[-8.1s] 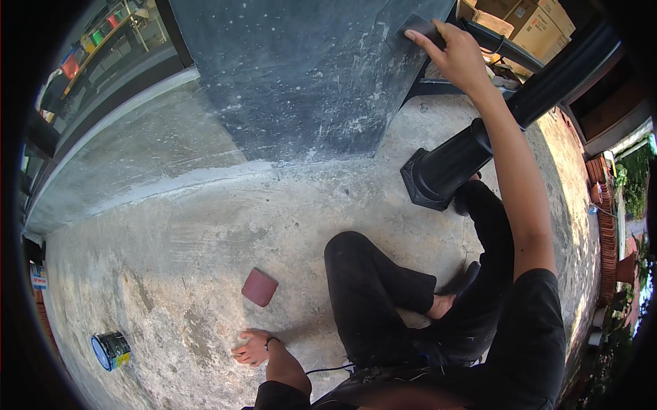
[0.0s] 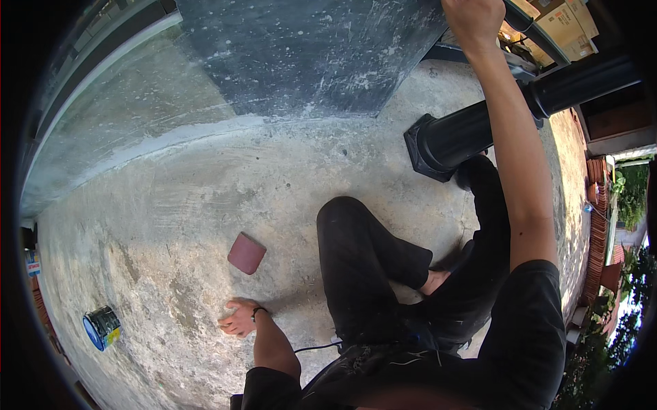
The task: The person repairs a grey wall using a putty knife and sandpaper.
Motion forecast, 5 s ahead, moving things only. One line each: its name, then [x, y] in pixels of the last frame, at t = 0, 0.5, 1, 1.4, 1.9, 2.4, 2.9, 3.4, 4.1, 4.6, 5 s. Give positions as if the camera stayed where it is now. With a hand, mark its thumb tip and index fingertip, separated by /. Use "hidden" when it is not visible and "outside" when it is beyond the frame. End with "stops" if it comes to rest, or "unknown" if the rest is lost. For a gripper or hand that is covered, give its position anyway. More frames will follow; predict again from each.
metal putty knife with cream handle: hidden hidden hidden hidden hidden hidden [409, 37] [454, 155] [457, 136] [498, 40] [487, 35]
right hand: outside outside outside outside outside outside [396, 41]/[407, 20] [453, 156]/[447, 138] [470, 147]/[465, 137] [507, 80]/[503, 46] [495, 71]/[491, 37]

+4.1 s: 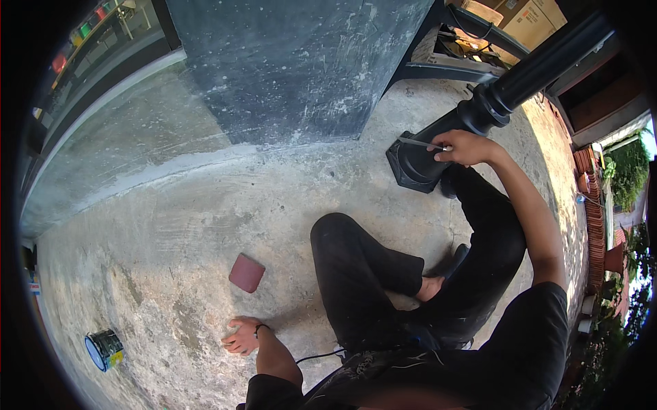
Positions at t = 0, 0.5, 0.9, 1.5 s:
metal putty knife with cream handle: [427, 146] [445, 52] [437, 49] [433, 52]
right hand: [440, 154]/[435, 146] [458, 85]/[451, 56] [448, 80]/[440, 50] [441, 85]/[432, 55]

